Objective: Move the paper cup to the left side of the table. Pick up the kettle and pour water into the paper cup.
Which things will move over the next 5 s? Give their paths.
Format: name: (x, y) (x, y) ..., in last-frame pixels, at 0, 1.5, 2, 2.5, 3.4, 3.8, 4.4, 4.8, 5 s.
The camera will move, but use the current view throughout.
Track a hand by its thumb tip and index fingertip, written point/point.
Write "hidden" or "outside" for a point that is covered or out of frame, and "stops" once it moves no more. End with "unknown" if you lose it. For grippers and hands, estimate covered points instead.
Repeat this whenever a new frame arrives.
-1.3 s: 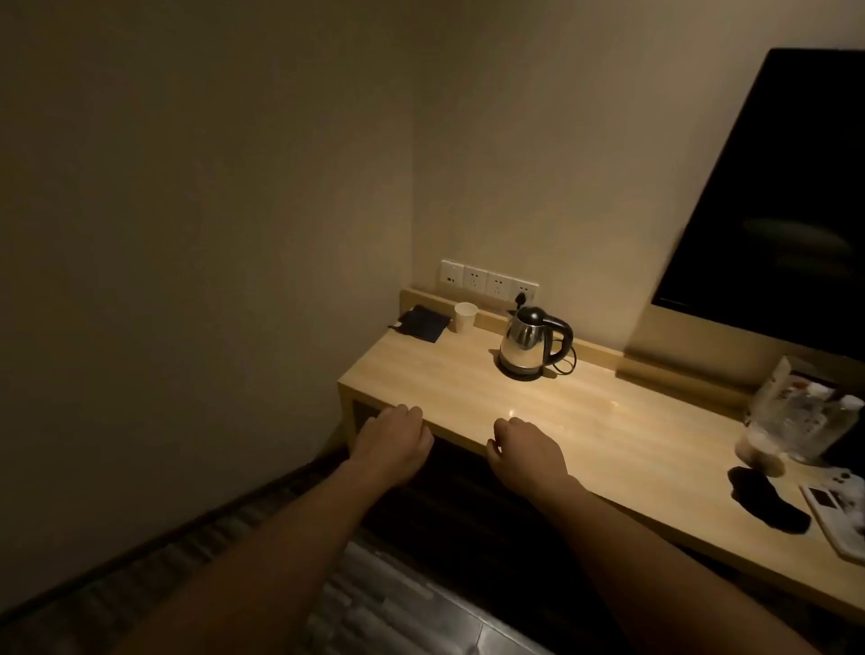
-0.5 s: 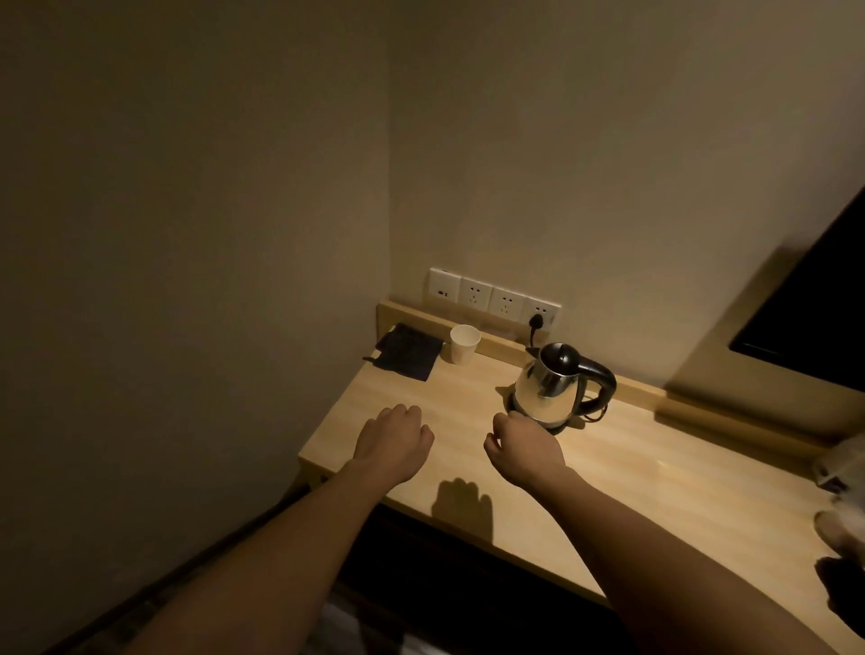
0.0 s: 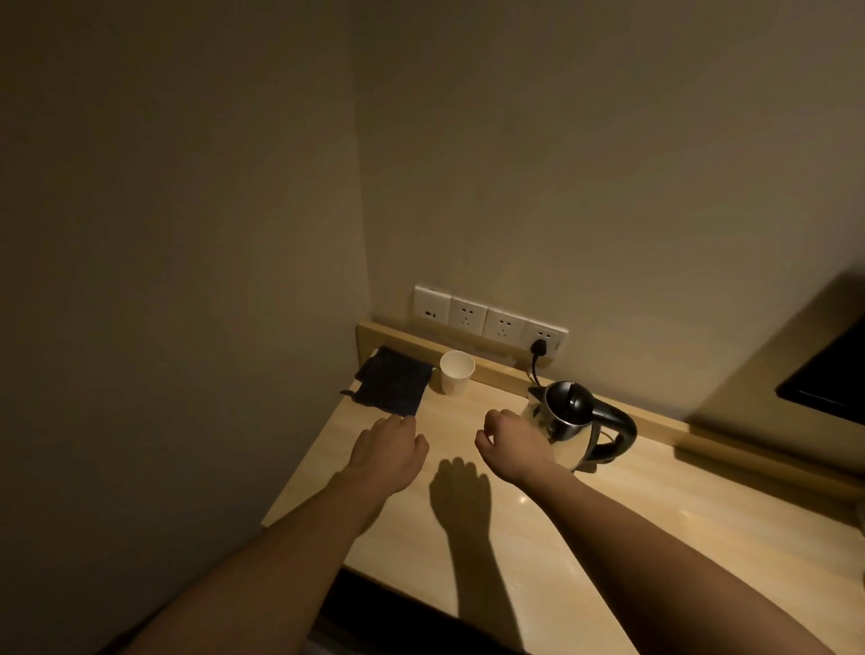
white paper cup: (456, 371) (456, 381) (444, 423) stops
steel electric kettle with black handle: (568, 423) (568, 423) (568, 423) (568, 423) (559, 427) (554, 422) (513, 422) stops
left hand: (418, 429)/(410, 437) (452, 393)/(445, 372) (438, 434)/(433, 408) (421, 443)/(409, 410) (570, 435)/(544, 425) (561, 426)/(543, 411) (509, 427)/(497, 416) (500, 428)/(499, 423) (501, 427)/(502, 425)
right hand: (477, 427)/(486, 433) (453, 395)/(472, 377) (440, 436)/(460, 417) (465, 454)/(487, 429) (592, 424)/(586, 392) (584, 423)/(582, 391) (525, 406)/(519, 380) (512, 404)/(507, 380) (512, 402)/(506, 379)

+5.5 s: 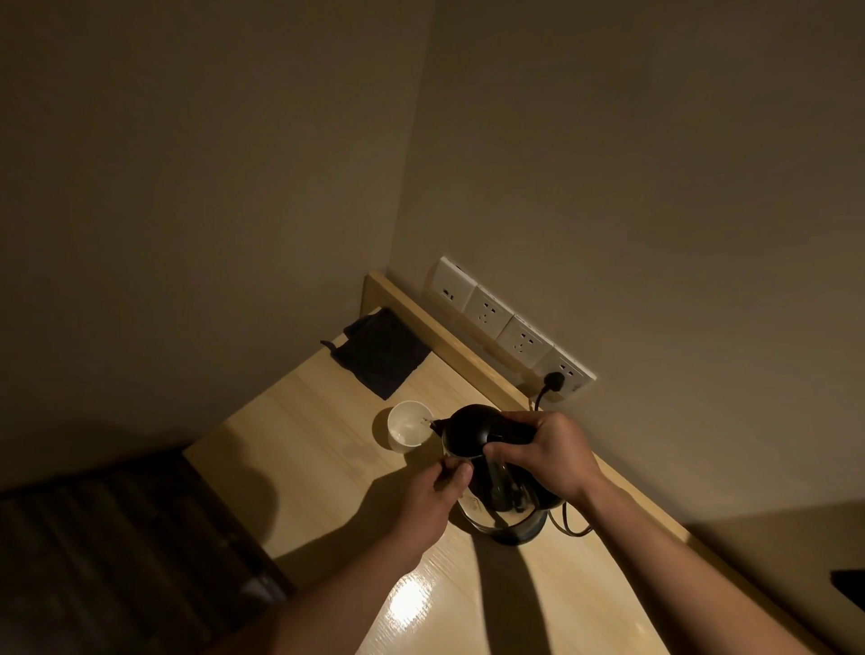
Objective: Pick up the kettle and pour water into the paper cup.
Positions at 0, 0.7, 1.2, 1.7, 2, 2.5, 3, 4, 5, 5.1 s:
steel electric kettle with black handle: (491, 466) (493, 467) (492, 465) (494, 468) (496, 468) (496, 468) (490, 464) (539, 483) (547, 492) (547, 492)
left hand: (468, 466)/(473, 465) (469, 466)/(475, 467) (466, 464)/(474, 465) (467, 466)/(473, 466) (470, 464)/(474, 464) (471, 462)/(473, 465) (468, 468)/(473, 465) (546, 504)/(529, 489) (420, 460)/(404, 406) (403, 447)/(390, 395)
right hand: (488, 445)/(496, 415) (487, 444)/(495, 416) (483, 442)/(491, 415) (483, 442)/(492, 419) (482, 440)/(491, 418) (480, 437)/(490, 415) (487, 446)/(496, 418) (569, 508)/(583, 470) (434, 493)/(459, 449) (417, 473)/(452, 431)

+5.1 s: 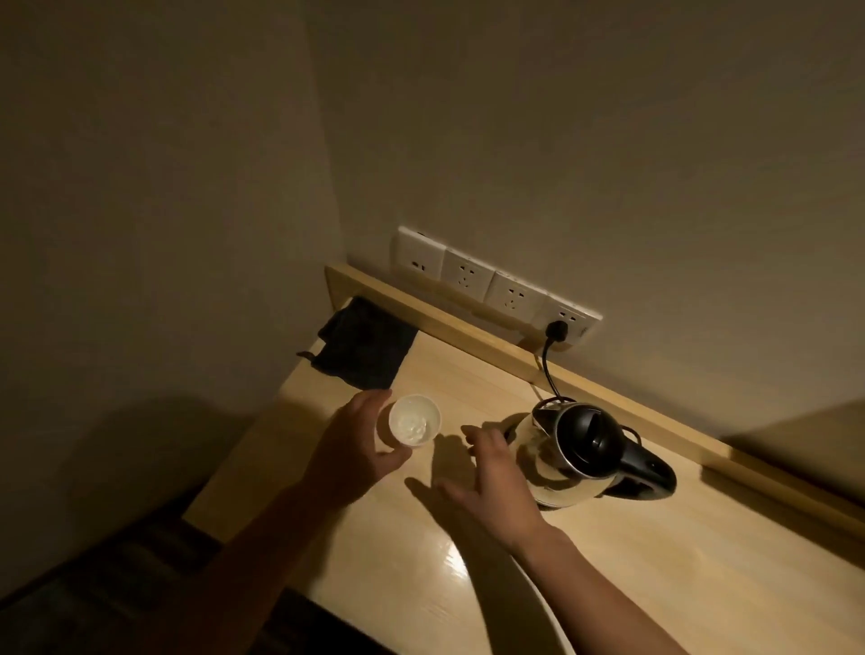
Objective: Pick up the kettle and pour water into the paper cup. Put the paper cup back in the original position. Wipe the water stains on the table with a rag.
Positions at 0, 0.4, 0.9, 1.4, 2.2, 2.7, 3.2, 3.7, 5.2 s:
white paper cup: (412, 421) (416, 422) (423, 390) (432, 339) stops
dark blue-gray rag: (365, 344) (365, 344) (365, 344) (365, 344) (364, 345) (367, 344) (368, 344) (340, 382) (385, 407)
left hand: (412, 453)/(384, 399) (407, 442)/(406, 397) (415, 409)/(419, 370) (424, 356)/(430, 321) (383, 351)/(384, 319) (395, 360)/(394, 321) (395, 369)/(398, 324) (364, 412)/(375, 369) (410, 427)/(416, 389)
right hand: (434, 477)/(461, 419) (402, 441)/(430, 405) (414, 408)/(440, 376) (426, 359)/(451, 331) (402, 457)/(448, 431) (361, 519)/(433, 471) stops

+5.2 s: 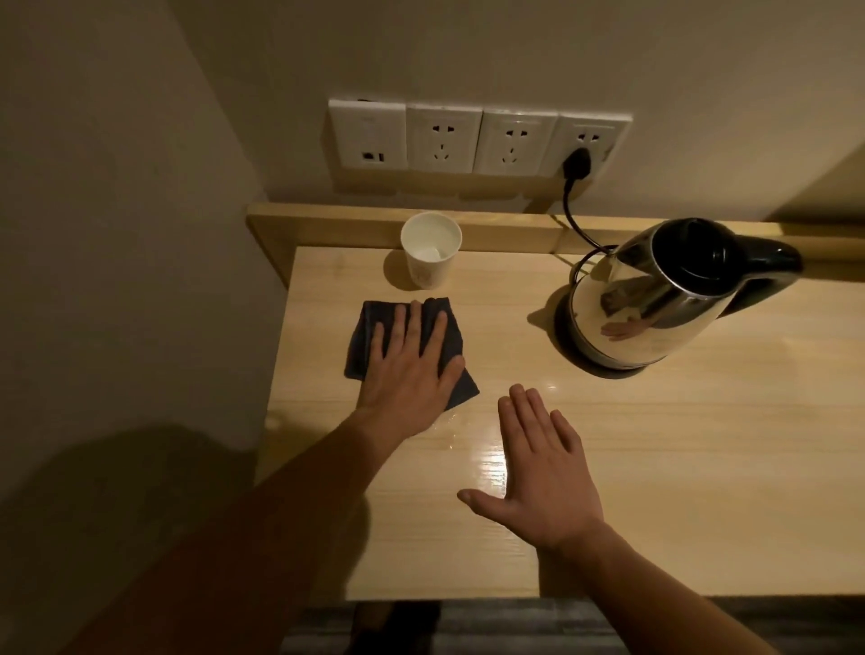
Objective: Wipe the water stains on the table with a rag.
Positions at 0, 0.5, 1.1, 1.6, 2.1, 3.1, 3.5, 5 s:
dark blue-gray rag: (408, 352) (392, 362) (402, 382) (418, 513) (430, 596) (476, 325) (494, 400) (511, 351)
left hand: (456, 357)/(437, 313) (340, 399)/(311, 359) (338, 399)/(310, 353) (337, 400)/(308, 353) (377, 443)/(340, 391) (384, 445)/(345, 392) (384, 444)/(343, 390) (478, 480)/(430, 418)
right hand: (462, 483)/(507, 394) (387, 379)/(397, 322) (373, 399)/(380, 335) (381, 534)/(392, 445) (416, 602)/(406, 560) (450, 345)/(451, 301) (462, 423)/(459, 370) (498, 374)/(486, 342)

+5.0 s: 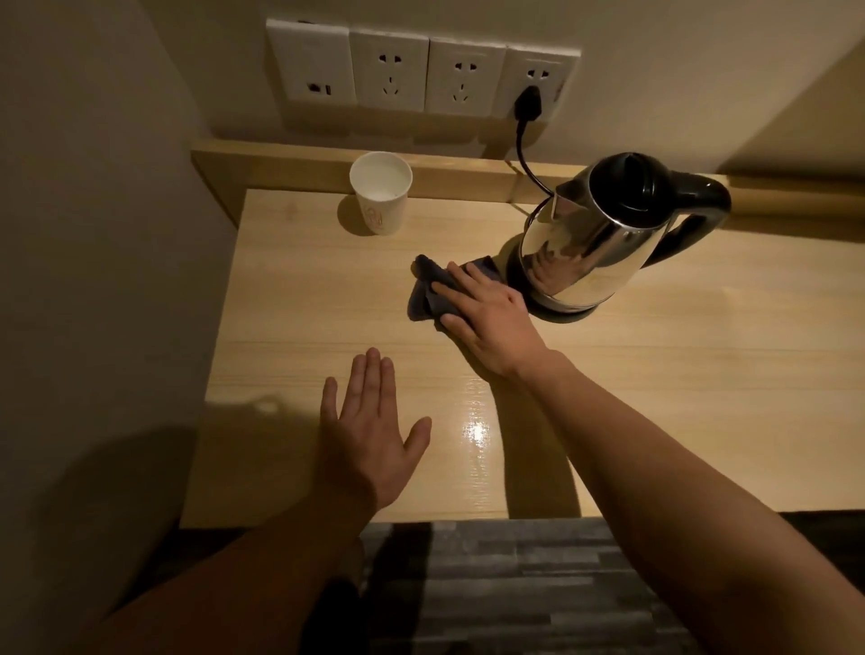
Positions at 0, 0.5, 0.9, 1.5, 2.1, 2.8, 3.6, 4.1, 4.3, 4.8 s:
dark blue-gray rag: (457, 289) (495, 368) (499, 458) (629, 356) (572, 370) (589, 493) (629, 336) (623, 427) (611, 463) (424, 477)
left hand: (424, 415)/(380, 359) (425, 412)/(380, 355) (426, 414)/(379, 356) (491, 423)/(435, 367) (490, 420)/(435, 366) (489, 421)/(436, 365) (488, 422)/(434, 367) (490, 422)/(436, 366) (490, 422)/(435, 366) (394, 401)/(413, 405)
right hand: (446, 314)/(438, 285) (476, 406)/(472, 356) (485, 504)/(475, 453) (639, 364)/(612, 354) (552, 400)/(547, 357) (613, 508)/(586, 482) (602, 358)/(606, 317) (600, 461)/(597, 408) (600, 500)/(590, 454) (413, 515)/(403, 440)

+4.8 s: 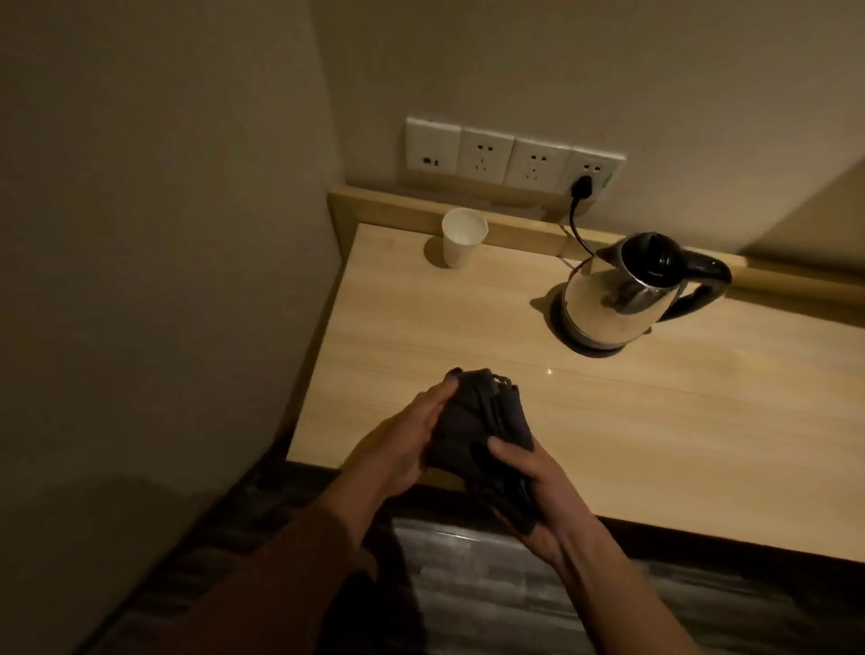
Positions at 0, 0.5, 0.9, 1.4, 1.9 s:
dark blue-gray rag: (480, 439) (390, 337) (394, 277) (394, 252) (395, 250)
left hand: (465, 383)/(470, 396) (366, 296)/(375, 298) (360, 245)/(366, 252) (369, 234)/(366, 240) (381, 251)/(368, 235)
right hand: (478, 447)/(469, 410) (426, 324)/(402, 330) (417, 260)/(424, 268) (414, 247)/(419, 242) (392, 270)/(413, 242)

